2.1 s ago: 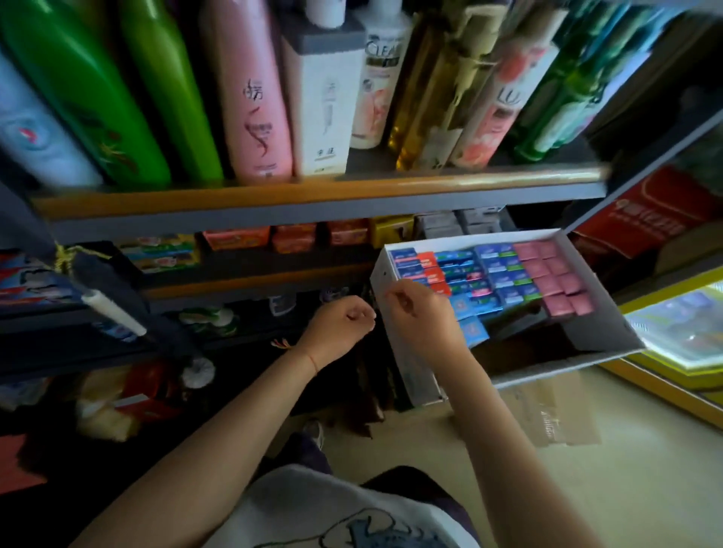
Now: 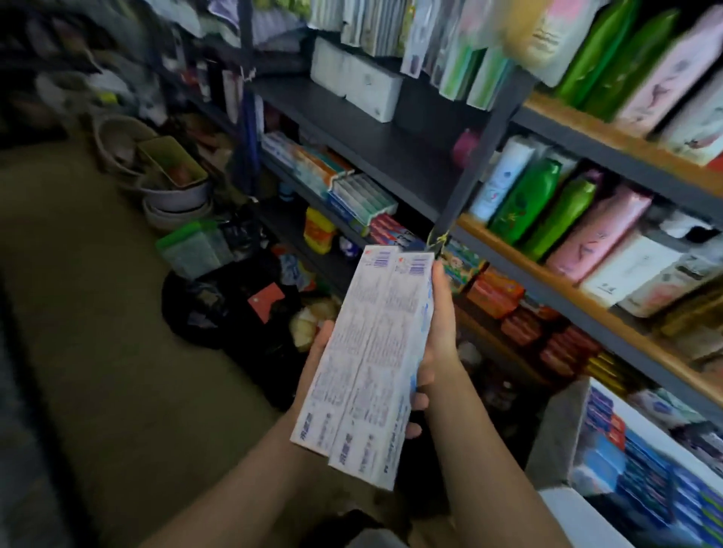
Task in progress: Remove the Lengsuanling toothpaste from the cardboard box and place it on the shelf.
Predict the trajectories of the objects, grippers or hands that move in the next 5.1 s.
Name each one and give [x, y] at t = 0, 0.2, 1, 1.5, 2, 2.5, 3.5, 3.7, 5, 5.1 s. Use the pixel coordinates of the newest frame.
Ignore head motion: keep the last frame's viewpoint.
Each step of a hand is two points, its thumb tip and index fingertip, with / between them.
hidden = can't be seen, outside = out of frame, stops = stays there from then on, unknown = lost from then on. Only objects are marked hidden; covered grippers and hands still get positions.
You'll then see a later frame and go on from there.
white and blue Lengsuanling toothpaste box: hidden [343, 296] [279, 170] [258, 137] [266, 140] [270, 146] stops
white and blue Lengsuanling toothpaste box: hidden [305, 293] [242, 164] [209, 152] [222, 163] [228, 174] [231, 177] [231, 178] [267, 134] [272, 132]

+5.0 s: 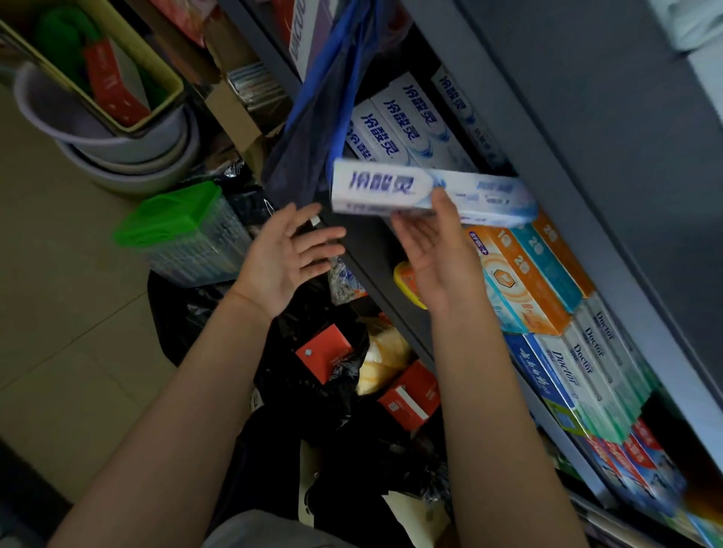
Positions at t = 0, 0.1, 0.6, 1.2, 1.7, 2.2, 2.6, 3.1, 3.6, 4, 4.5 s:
white and blue Lengsuanling toothpaste box: [433, 194] [445, 182] [432, 133] [432, 130] [442, 129] [447, 132] stops
left hand: [294, 207]/[325, 208] [317, 219]/[343, 221] [362, 187]/[375, 149] [386, 196]/[398, 146] [379, 194]/[398, 147] [372, 197]/[398, 146] [409, 315]/[418, 315] outside outside outside outside
right hand: [431, 193]/[415, 197] [435, 177]/[420, 183] [433, 126]/[401, 141] [411, 180]/[427, 124] [403, 176]/[433, 150] [404, 166]/[429, 140] [437, 366]/[426, 360] outside outside outside outside

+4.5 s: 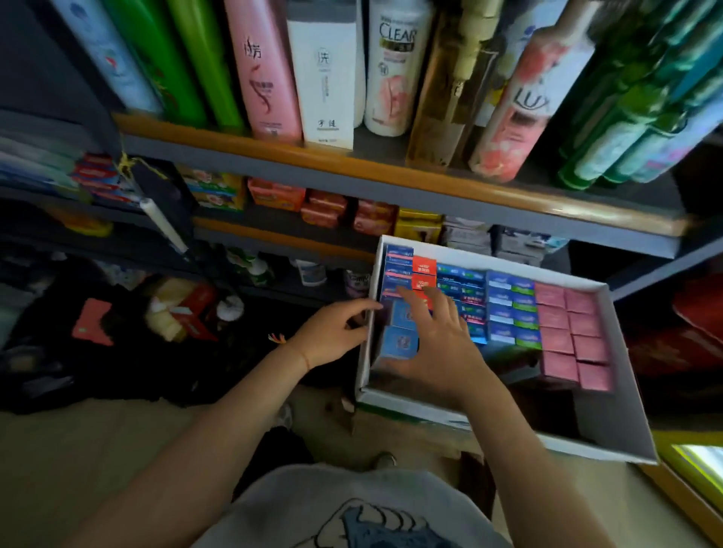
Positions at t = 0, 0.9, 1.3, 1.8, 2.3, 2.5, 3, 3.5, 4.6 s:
white and blue Lengsuanling toothpaste box: [398, 346] [409, 314] [200, 422] outside outside outside outside outside outside
white and blue Lengsuanling toothpaste box: [402, 315] [446, 261] [127, 428] outside outside outside outside outside outside
left hand: [370, 326]/[381, 305] [427, 356]/[404, 284] [136, 403]/[236, 371] unknown
right hand: [378, 356]/[402, 286] [416, 282]/[476, 174] [159, 288]/[150, 295] outside outside outside outside outside outside

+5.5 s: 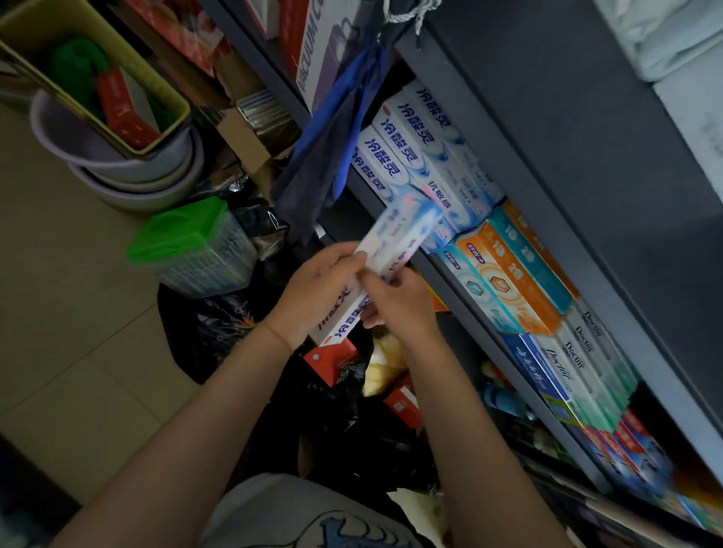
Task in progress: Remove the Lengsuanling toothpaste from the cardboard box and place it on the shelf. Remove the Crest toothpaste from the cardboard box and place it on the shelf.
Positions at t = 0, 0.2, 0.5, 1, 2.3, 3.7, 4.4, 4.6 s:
white and blue Lengsuanling toothpaste box: [375, 269] [428, 236] [427, 198] [421, 175] [427, 194] stops
left hand: [364, 257]/[371, 254] [323, 215]/[325, 221] [406, 165]/[406, 181] [407, 164]/[376, 163] outside outside outside outside
right hand: [357, 267]/[365, 277] [417, 235]/[406, 234] [422, 200]/[403, 202] [451, 214]/[415, 224] outside outside outside outside

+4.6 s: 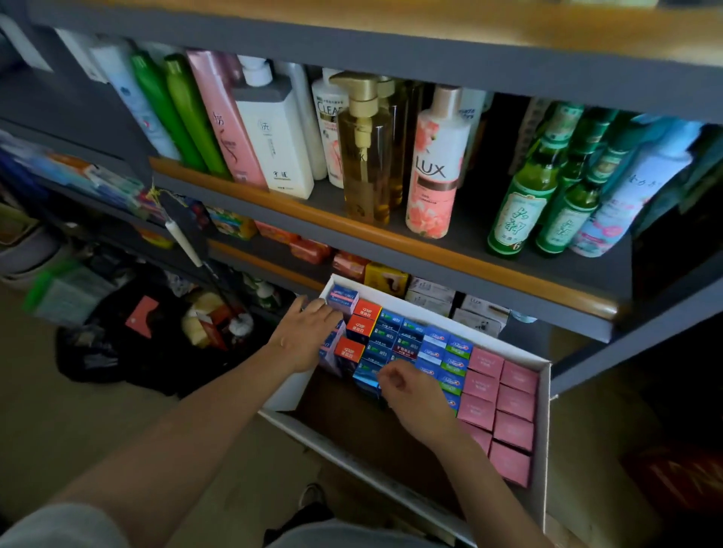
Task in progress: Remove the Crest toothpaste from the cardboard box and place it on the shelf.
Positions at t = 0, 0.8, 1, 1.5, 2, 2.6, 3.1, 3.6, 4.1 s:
pink and blue Crest toothpaste box: [331, 342] [261, 323] [216, 327] outside outside outside outside outside outside
pink and blue Crest toothpaste box: hidden [246, 294] [135, 317] outside outside outside outside outside outside
left hand: [327, 351]/[340, 310] [250, 299]/[236, 235] [171, 259]/[172, 217] outside outside outside outside outside outside
right hand: [380, 375]/[378, 378] [344, 326]/[351, 303] [217, 336]/[239, 297] outside outside outside outside outside [1, 81]/[5, 60]

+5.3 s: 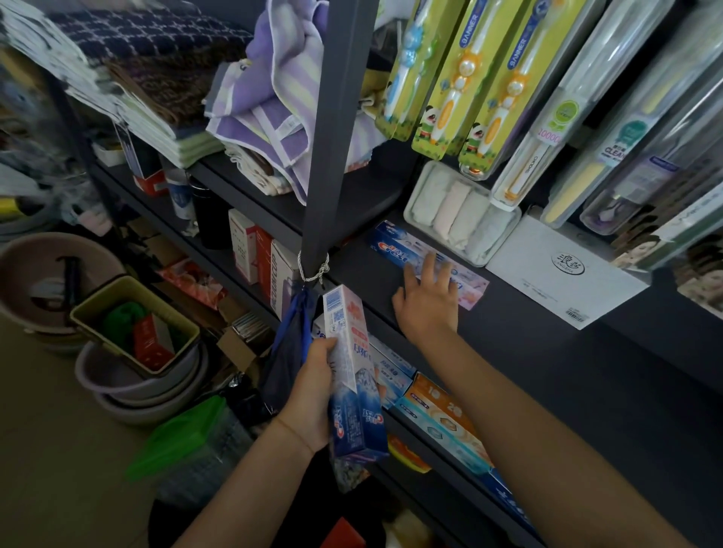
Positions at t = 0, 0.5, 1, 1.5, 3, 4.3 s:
pink and blue Crest toothpaste box: [355, 373] [386, 348] [425, 340] [426, 276] [409, 263] [429, 304]
left hand: [344, 334]/[370, 348] [388, 323]/[377, 313] [419, 342]/[410, 290] [388, 333]/[378, 286] [397, 328]/[379, 284] outside
right hand: [399, 288]/[413, 262] [408, 305]/[404, 317] [409, 313]/[405, 325] [424, 291]/[409, 300] [399, 264]/[443, 239] outside

